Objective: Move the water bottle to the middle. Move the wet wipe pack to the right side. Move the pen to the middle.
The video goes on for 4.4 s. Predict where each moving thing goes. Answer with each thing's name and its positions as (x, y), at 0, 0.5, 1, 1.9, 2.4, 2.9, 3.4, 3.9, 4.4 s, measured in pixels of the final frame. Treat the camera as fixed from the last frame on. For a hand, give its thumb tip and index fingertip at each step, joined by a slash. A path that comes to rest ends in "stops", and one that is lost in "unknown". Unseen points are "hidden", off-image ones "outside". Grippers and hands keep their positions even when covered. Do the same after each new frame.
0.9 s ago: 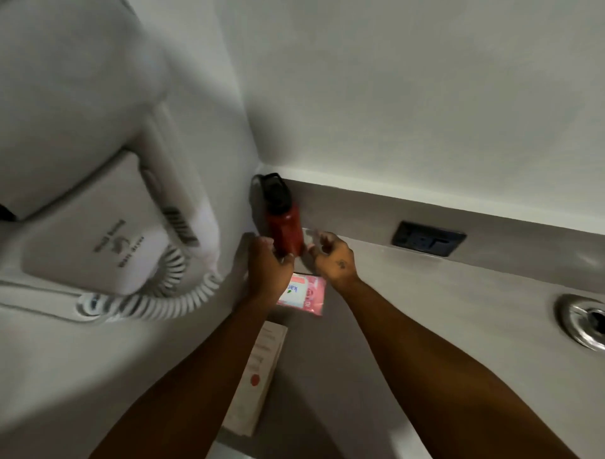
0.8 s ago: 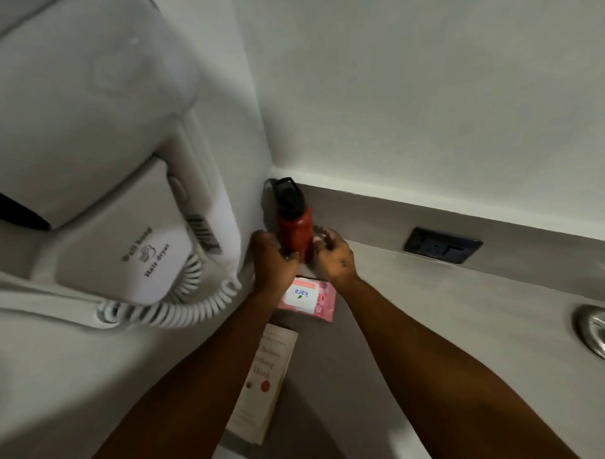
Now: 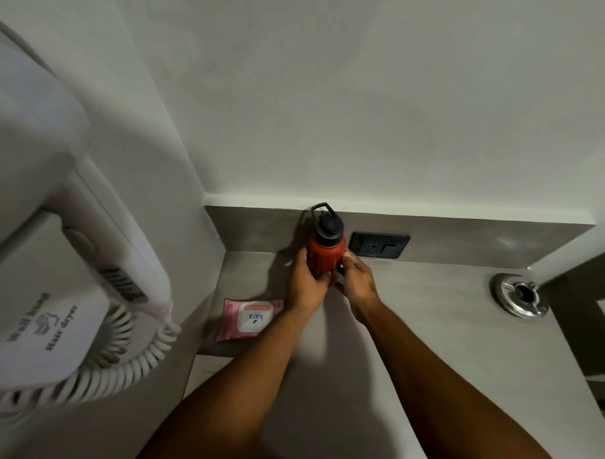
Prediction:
pink wet wipe pack: (251, 319) (255, 322) (359, 339) (573, 403) (567, 398) stops
blue pen: hidden (204, 424) (204, 424) (204, 424) (204, 424) (208, 407) (277, 361) (400, 337) (395, 336)
left hand: (330, 275)/(311, 247) (251, 345)/(248, 304) (343, 351)/(346, 316) (547, 391)/(580, 376) (401, 350)/(387, 298) (210, 436)/(197, 432) (253, 374)/(257, 359) (371, 334)/(379, 330) (373, 338)/(369, 325)
right hand: (343, 257)/(333, 243) (268, 336)/(268, 284) (355, 363)/(362, 313) (565, 439)/(600, 413) (437, 369)/(447, 323) (227, 386)/(213, 375) (294, 358)/(286, 341) (423, 345)/(420, 336) (417, 338)/(417, 325)

